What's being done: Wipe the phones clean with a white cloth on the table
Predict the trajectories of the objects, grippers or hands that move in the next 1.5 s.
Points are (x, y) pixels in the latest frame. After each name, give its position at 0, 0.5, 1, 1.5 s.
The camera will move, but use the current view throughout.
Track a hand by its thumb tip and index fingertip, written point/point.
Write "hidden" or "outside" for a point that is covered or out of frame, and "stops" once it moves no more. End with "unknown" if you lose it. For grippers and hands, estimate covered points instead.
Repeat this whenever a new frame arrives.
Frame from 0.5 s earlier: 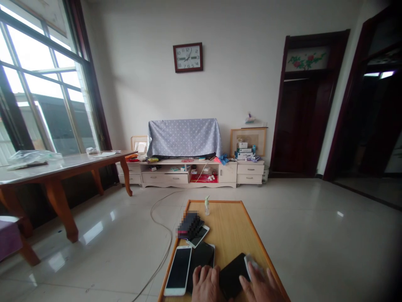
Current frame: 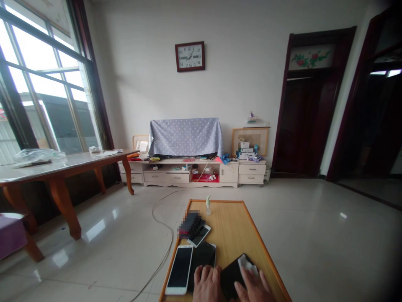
white cloth: (246, 264) (228, 273) (228, 268) (229, 265)
small black phone: (236, 273) (241, 270) stops
left hand: (227, 295)/(222, 270) (219, 285)/(222, 264) (222, 287)/(221, 268) (225, 287)/(224, 278)
right hand: (235, 286)/(237, 272) (218, 289)/(215, 271) (222, 290)/(220, 280) (224, 284)/(223, 274)

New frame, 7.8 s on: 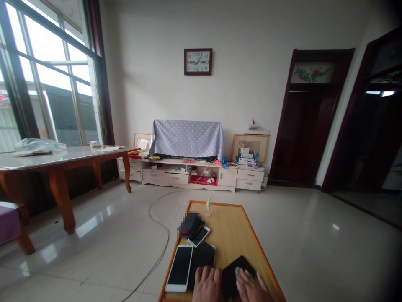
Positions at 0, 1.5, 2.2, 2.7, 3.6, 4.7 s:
white cloth: (239, 272) (231, 259) (239, 274) (246, 273) (243, 259) (231, 276)
left hand: (226, 295)/(222, 276) (225, 289)/(222, 267) (233, 297)/(225, 272) (233, 298)/(225, 272) (233, 296)/(225, 270) (233, 292)/(227, 277)
right hand: (238, 285)/(234, 274) (229, 275)/(225, 263) (241, 291)/(236, 276) (246, 291)/(241, 278) (240, 270)/(237, 260) (236, 288)/(230, 274)

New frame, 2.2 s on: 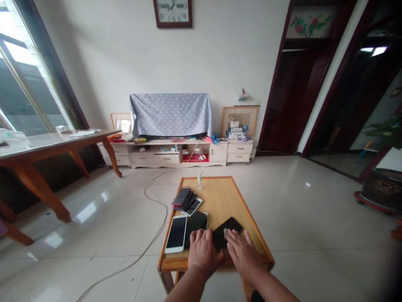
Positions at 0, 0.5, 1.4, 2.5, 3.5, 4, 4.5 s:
white cloth: (227, 232) (233, 231) (230, 221) (220, 235) (226, 230) (230, 207) (231, 198)
small black phone: (227, 232) (226, 232) (224, 233) (227, 232) (226, 230) (229, 205) (229, 194)
left hand: (221, 250)/(215, 233) (221, 251)/(215, 233) (221, 250)/(214, 232) (221, 247)/(216, 236) (218, 247)/(217, 234) (213, 246)/(213, 232) unknown
right hand: (229, 245)/(224, 235) (232, 245)/(229, 235) (227, 230)/(225, 222) (224, 243)/(219, 234) (224, 249)/(225, 232) (231, 216)/(229, 207) (232, 203)/(229, 198)

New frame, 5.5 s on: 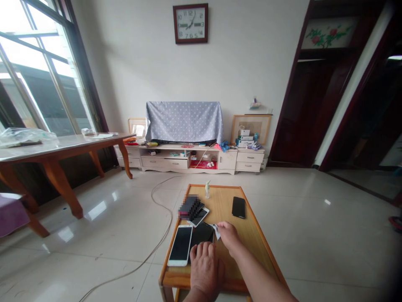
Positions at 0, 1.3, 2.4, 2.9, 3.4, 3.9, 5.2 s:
white cloth: (217, 231) (241, 208) (237, 236) (238, 262) (237, 260) (237, 262) (251, 252)
white-framed phone: (180, 245) (180, 245) (180, 245) (182, 246) (183, 245) (183, 238) (237, 250)
left hand: (221, 261)/(219, 252) (219, 261)/(218, 253) (201, 264)/(203, 247) (182, 278)/(182, 255) (182, 277)/(186, 256) (177, 259)/(181, 244) (233, 281)/(237, 264)
right hand: (217, 226)/(216, 225) (235, 211)/(240, 207) (242, 245)/(238, 247) (240, 268)/(240, 267) (240, 267)/(240, 272) (240, 267)/(241, 273) (255, 249)/(252, 250)

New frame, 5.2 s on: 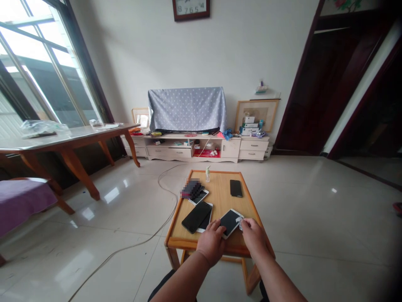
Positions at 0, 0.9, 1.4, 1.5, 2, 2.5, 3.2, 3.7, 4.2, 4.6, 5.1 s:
white cloth: (240, 222) (237, 223) (234, 220) (232, 219) (228, 216) (227, 217) (221, 221) (223, 223) (224, 220) (229, 220) (216, 227)
white-framed phone: (229, 222) (225, 223) (223, 223) (223, 223) (222, 222) stops
left hand: (223, 243)/(227, 231) (221, 240)/(213, 220) (219, 238)/(211, 219) (219, 238)/(212, 220) (218, 236)/(212, 222) (219, 237)/(211, 223) (220, 231)/(210, 219) (221, 235)/(212, 217) (219, 235)/(213, 221) (219, 235)/(213, 222) (214, 234)/(212, 221)
right hand: (243, 220)/(241, 222) (241, 221)/(240, 223) (238, 218)/(236, 220) (238, 218)/(235, 220) (230, 221)/(227, 219) (228, 222)/(226, 224) (227, 222)/(224, 224) (233, 220)/(230, 217) (226, 220)/(225, 221) (233, 221)/(230, 219) (218, 233)/(215, 224)

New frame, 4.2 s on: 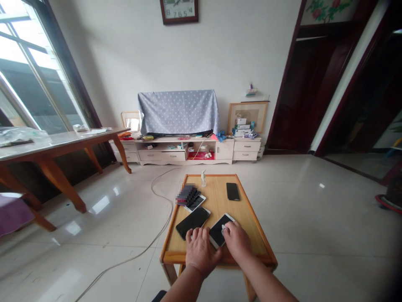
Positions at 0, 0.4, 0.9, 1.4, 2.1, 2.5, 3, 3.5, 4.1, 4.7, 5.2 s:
white cloth: (224, 228) (229, 228) (216, 238) (221, 225) (210, 234) (225, 214) (211, 227) (210, 230) (219, 222) (222, 218) (218, 222)
right hand: (226, 228)/(225, 230) (234, 229)/(230, 227) (218, 245)/(215, 234) (223, 234)/(220, 225) (215, 238)/(210, 228) (223, 223)/(222, 214) (215, 231)/(211, 223) (214, 237)/(210, 226) (219, 231)/(217, 223) stops

